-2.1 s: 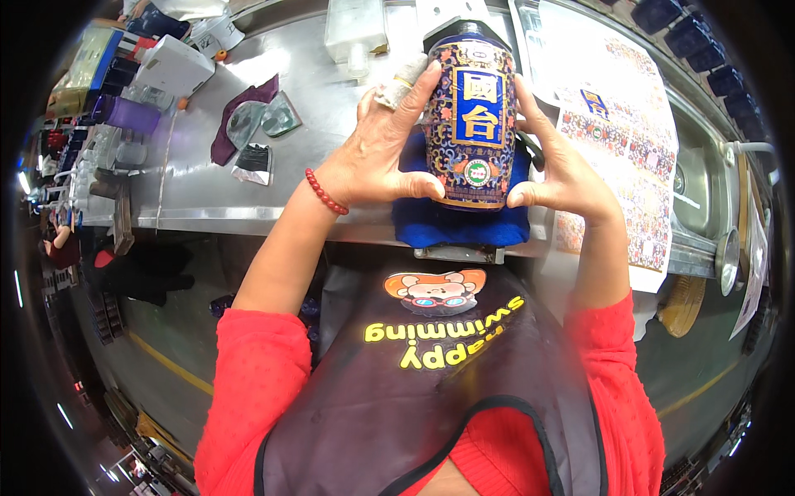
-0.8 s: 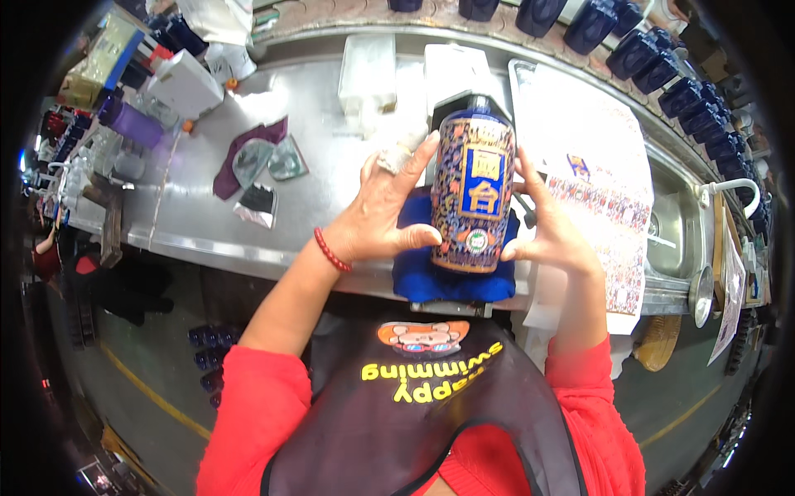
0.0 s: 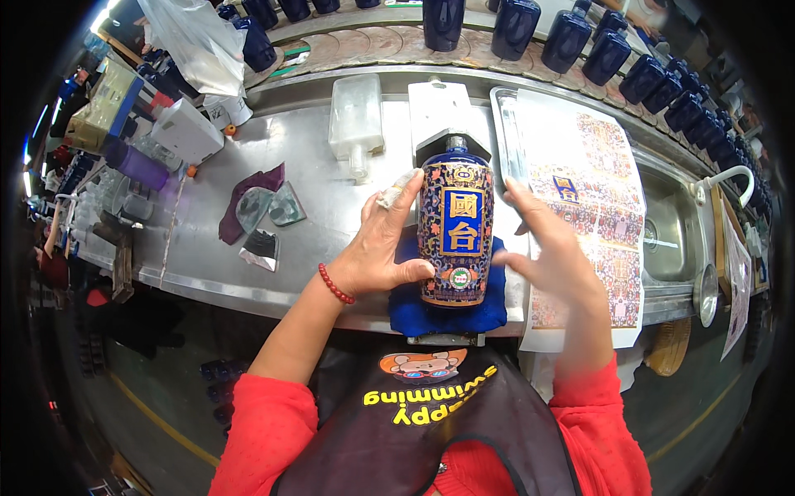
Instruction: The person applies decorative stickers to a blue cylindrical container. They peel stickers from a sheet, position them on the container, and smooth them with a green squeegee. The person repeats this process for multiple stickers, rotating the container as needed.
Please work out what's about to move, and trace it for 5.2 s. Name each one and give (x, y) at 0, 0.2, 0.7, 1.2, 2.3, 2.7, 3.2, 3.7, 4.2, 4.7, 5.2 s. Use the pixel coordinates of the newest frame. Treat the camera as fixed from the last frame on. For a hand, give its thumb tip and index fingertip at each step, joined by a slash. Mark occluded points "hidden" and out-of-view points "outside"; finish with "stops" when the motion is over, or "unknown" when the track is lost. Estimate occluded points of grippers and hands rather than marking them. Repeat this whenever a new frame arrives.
green squeegee: (482, 231) (475, 230) (447, 261) (471, 339) (473, 195) (531, 223) (533, 235) (518, 263) (495, 191) (527, 207) (495, 208)
left hand: (435, 280)/(416, 174) (437, 276)/(415, 175) (445, 314)/(408, 214) (455, 305)/(421, 218) (457, 304)/(428, 216) (455, 304)/(429, 215) (448, 293)/(490, 272) (457, 299)/(445, 235) (465, 318)/(447, 236) (482, 241)/(490, 170) (460, 287)/(441, 188)
right hand: (493, 266)/(503, 190) (472, 224)/(471, 195) (459, 261)/(446, 251) (495, 331)/(488, 319) (491, 181)/(492, 153) (545, 212)/(544, 187) (544, 225)/(547, 196) (521, 242)/(533, 215) (508, 187)/(514, 159) (533, 201)/(538, 176) (508, 204)/(505, 180)

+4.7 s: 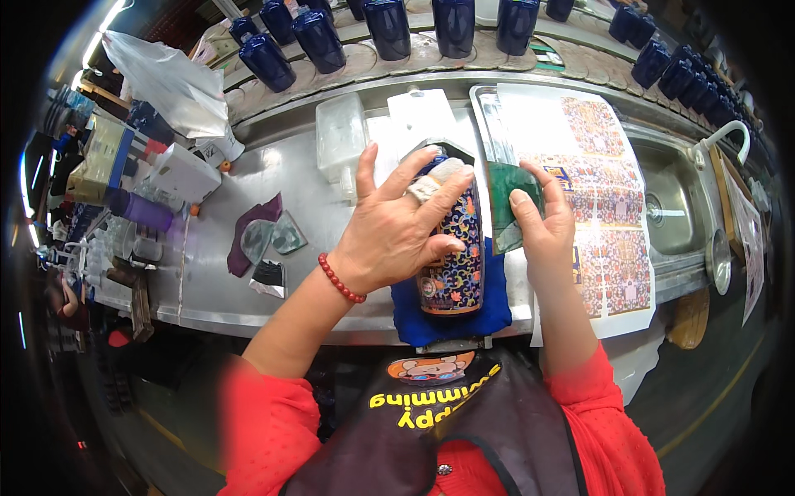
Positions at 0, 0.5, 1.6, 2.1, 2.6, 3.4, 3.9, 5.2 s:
green squeegee: (512, 205) (478, 211) (486, 304) (496, 265) (483, 289) (492, 272) (492, 234) (493, 195)
left hand: (467, 246)/(465, 175) (447, 294)/(417, 202) (454, 304)/(407, 230) (460, 311)/(408, 224) (450, 297)/(403, 222) (456, 315)/(414, 235) (463, 302)/(410, 229) (432, 171)/(445, 170)
right hand: (516, 198)/(519, 171) (489, 206)/(485, 182) (509, 321)/(493, 310) (507, 293)/(500, 271) (500, 301)/(492, 285) (496, 265)/(498, 215) (495, 227)/(495, 183) (494, 188)/(490, 149)

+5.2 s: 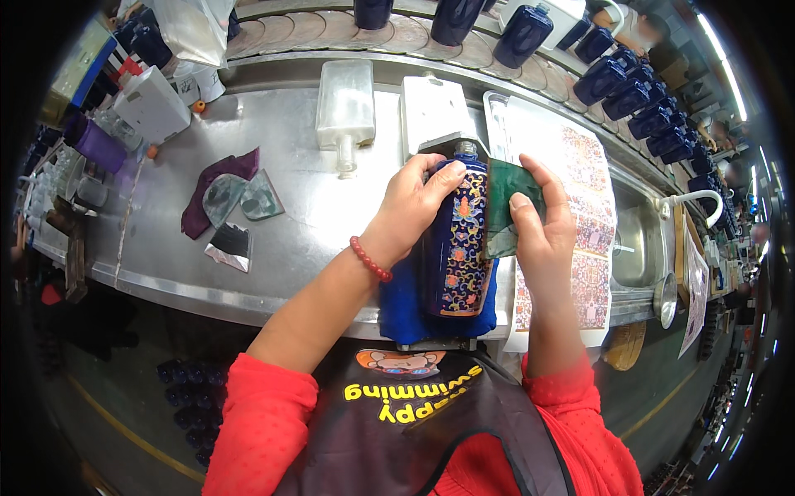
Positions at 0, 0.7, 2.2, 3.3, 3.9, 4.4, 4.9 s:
green squeegee: (511, 205) (474, 190) (502, 285) (527, 223) (475, 309) (493, 307) (505, 292)
left hand: (453, 164)/(457, 165) (431, 161)/(451, 164) (451, 330)/(414, 239) (448, 310)/(409, 234) (444, 306)/(415, 230) (446, 302)/(410, 216) (441, 315)/(411, 226)
right hand: (515, 198)/(518, 161) (489, 178)/(489, 142) (498, 290)/(493, 273) (501, 244)/(505, 227) (492, 316)/(487, 307) (495, 320)/(498, 304) (500, 291)/(509, 268)

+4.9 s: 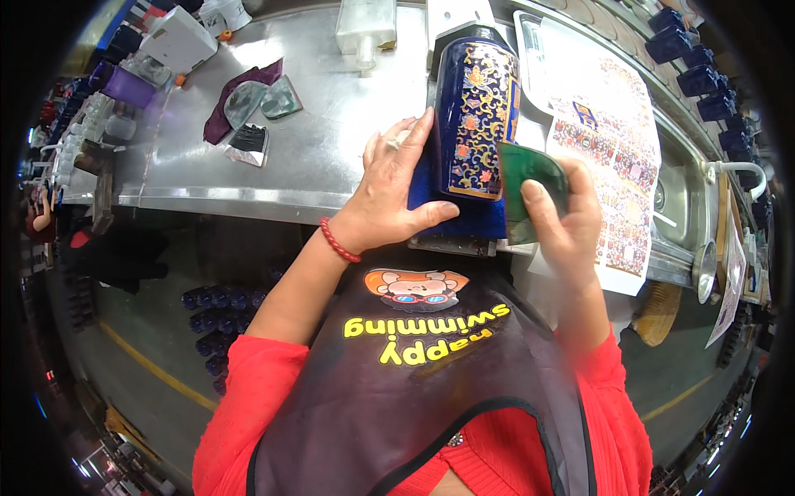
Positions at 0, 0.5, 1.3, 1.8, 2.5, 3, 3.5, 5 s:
green squeegee: (530, 186) (476, 172) (541, 148) (484, 135) (510, 116) (485, 141) (516, 86) (518, 162)
left hand: (457, 209)/(427, 111) (461, 206)/(436, 115) (460, 216)/(451, 146) (466, 205)/(434, 128) (474, 207)/(459, 149) (460, 208)/(446, 136) (459, 206)/(429, 131) (463, 202)/(426, 116)
right hand: (524, 182)/(535, 160) (477, 164)/(482, 121) (531, 163)/(537, 138) (496, 122)/(480, 97) (508, 120)/(504, 90) (513, 139)/(505, 118) (513, 121)/(503, 97) (514, 151)/(523, 118)

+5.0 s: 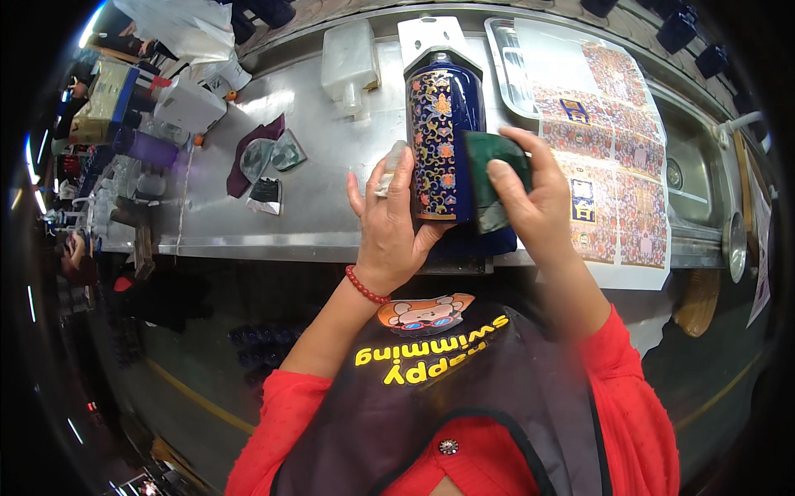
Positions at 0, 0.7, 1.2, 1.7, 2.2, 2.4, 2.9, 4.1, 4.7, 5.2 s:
blue decorated bottle: (445, 143) (440, 146) (428, 162) (430, 156) (430, 163) (429, 166) (425, 161) (450, 147) stops
floral patterned sticker: (614, 74) (614, 74) (614, 74) (614, 74) (614, 74) (619, 72) (645, 58) (656, 75) (504, 139) (522, 179)
left hand: (457, 225)/(406, 151) (441, 234)/(424, 173) (405, 210)/(385, 165) (406, 205)/(388, 160) (403, 211)/(389, 164) (399, 212)/(385, 166) (393, 206)/(377, 162) (470, 244)/(431, 143) (557, 156)/(533, 86) (507, 160)/(475, 142)
right hand: (489, 168)/(493, 132) (647, 94)/(646, 84) (623, 65)/(633, 66) (623, 31)/(624, 26) (623, 58)/(640, 72) (624, 51)/(637, 52) (680, 56)/(684, 57) (683, 64)/(690, 71) (547, 89)/(575, 79) (575, 126)/(609, 116)

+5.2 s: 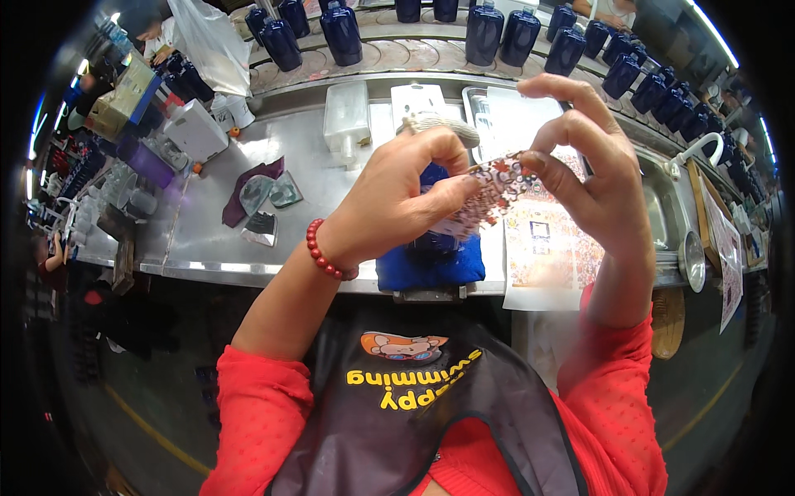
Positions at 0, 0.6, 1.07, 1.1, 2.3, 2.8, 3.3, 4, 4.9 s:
green squeegee: hidden (534, 202) hidden hidden (559, 213) hidden hidden hidden hidden
floral patterned sticker: (487, 193) (468, 201) (453, 223) (454, 222) (456, 247) (434, 201) (430, 189) (424, 186) (415, 177)
left hand: (477, 189)/(454, 179) (463, 169)/(449, 162) (434, 180)/(423, 164) (435, 181)/(426, 165) (418, 231)/(403, 219) (410, 151)/(401, 157) (406, 136)/(397, 145) (436, 239)/(409, 171) (433, 247)/(390, 192)
right hand: (521, 163)/(545, 154) (495, 220)/(497, 172) (520, 219)/(515, 202) (520, 217)/(513, 191) (509, 245)/(545, 231) (469, 161)/(488, 165) (467, 147)/(480, 150) (442, 206)/(448, 155) (437, 187)/(447, 139)

